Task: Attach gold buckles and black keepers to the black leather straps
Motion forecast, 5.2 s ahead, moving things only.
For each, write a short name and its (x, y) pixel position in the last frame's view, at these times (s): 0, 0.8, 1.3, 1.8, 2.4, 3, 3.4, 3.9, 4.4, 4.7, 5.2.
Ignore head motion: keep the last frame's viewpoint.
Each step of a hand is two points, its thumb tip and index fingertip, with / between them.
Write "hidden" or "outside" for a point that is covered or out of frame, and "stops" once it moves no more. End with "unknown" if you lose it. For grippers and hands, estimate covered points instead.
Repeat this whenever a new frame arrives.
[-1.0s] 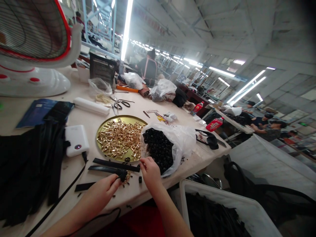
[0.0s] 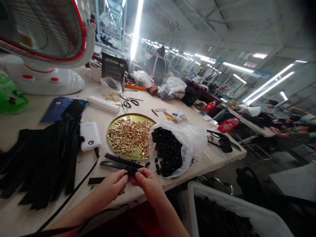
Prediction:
black leather strap: (129, 173) (127, 182) (130, 189) (126, 176) (121, 161) (126, 167) (129, 177) (131, 178) (127, 181) (126, 182) (126, 184)
gold buckle: hidden hidden hidden (140, 157) (139, 155) (135, 171) (138, 169) (131, 177) (128, 180) (127, 181) (126, 183)
black keeper loop: (135, 171) (132, 179) hidden hidden hidden hidden hidden hidden hidden hidden hidden
left hand: (130, 176)/(130, 183) (128, 188)/(132, 178) (128, 195)/(133, 174) unknown
right hand: (136, 173)/(136, 174) (136, 182)/(136, 179) (137, 186)/(135, 183) (139, 161)/(136, 161) (137, 157)/(137, 160) (134, 172)/(136, 169) (140, 170)/(139, 167) (139, 173)/(136, 179) (133, 177)/(131, 177) (131, 181)/(130, 178) (130, 184)/(128, 183)

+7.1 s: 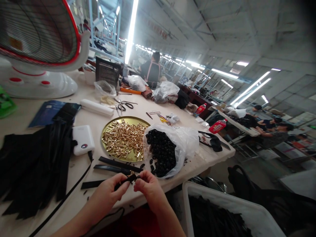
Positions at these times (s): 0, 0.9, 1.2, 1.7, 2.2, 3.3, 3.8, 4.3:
black leather strap: (123, 182) (125, 187) (126, 186) (123, 186) (124, 188) (124, 192) (125, 194) (119, 182)
black strap with buckle: (94, 184) (94, 184) (94, 184) (94, 184) (94, 184) (94, 184) (94, 184) (120, 177)
black keeper loop: (138, 176) (133, 183) (132, 182) hidden hidden hidden hidden hidden
left hand: (130, 183)/(129, 189) (130, 188)/(129, 196) (131, 186)/(131, 193) (125, 187)/(125, 182) (128, 188)/(128, 196) (125, 198)/(129, 191) (123, 199)/(127, 198) (111, 181)/(121, 170)
right hand: (137, 181)/(140, 179) (135, 183)/(136, 182) (133, 183)/(133, 182) (127, 185)/(126, 181) (138, 180)/(131, 187) (133, 186)/(135, 185) (133, 190)/(131, 189) (133, 179)/(133, 172)

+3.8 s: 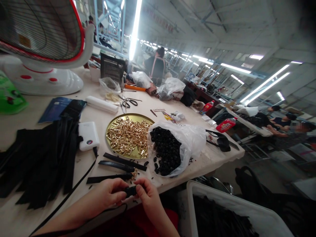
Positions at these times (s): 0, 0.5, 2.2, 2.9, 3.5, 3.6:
black leather strap: (128, 191) (123, 178) hidden hidden hidden hidden
black leather strap: (125, 161) (125, 161) (125, 161) (138, 162) (124, 178) (122, 180)
black strap with buckle: (109, 178) (122, 174) hidden hidden hidden hidden
left hand: (126, 195)/(131, 195) (115, 177)/(125, 166) outside (131, 164)/(134, 166) (135, 166)/(136, 166) (134, 169)/(134, 168)
right hand: (136, 187)/(134, 186) (137, 176)/(137, 169) (143, 176)/(143, 173) (149, 172)/(146, 170) (146, 166)/(147, 165) (144, 165)/(146, 164)

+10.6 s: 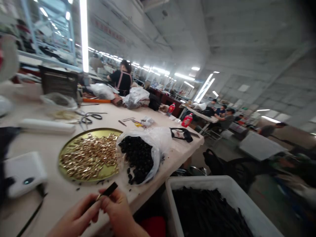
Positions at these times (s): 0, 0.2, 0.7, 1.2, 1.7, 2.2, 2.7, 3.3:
black leather strap: (96, 201) (92, 208) (92, 207) (91, 207) (93, 205) (97, 205) (92, 202) (95, 200)
gold buckle: (99, 197) (95, 203) (97, 201) (97, 200) (100, 199) hidden hidden hidden
black keeper loop: hidden hidden hidden hidden hidden hidden (131, 169) (111, 189)
left hand: (107, 200)/(104, 207) (101, 203)/(98, 214) (103, 201)/(99, 212) (103, 202)/(97, 213) (105, 203)/(98, 214) (103, 201)/(104, 199) (101, 200)/(100, 206) (104, 198)/(102, 205)
right hand: (98, 199)/(100, 194) (107, 191)/(106, 202) (101, 196)/(102, 201) (103, 200)/(103, 201) (105, 201)/(103, 200) (112, 195)/(108, 202) (131, 171)/(131, 170) (109, 188)/(106, 189)

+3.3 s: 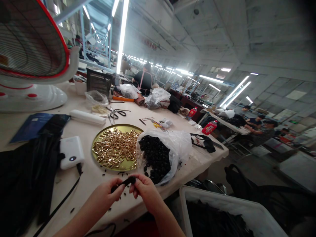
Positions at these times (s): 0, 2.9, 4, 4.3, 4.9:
black leather strap: (120, 186) (120, 188) (120, 194) (125, 193) (121, 196)
left hand: (127, 186)/(125, 192) (128, 189)/(122, 188) (127, 194)/(125, 197) (129, 191)/(130, 196) (127, 197)/(127, 202)
right hand: (132, 178)/(129, 179) (127, 186)/(127, 183) (130, 193)/(131, 192) (134, 187)/(133, 192) (134, 190)/(133, 185)

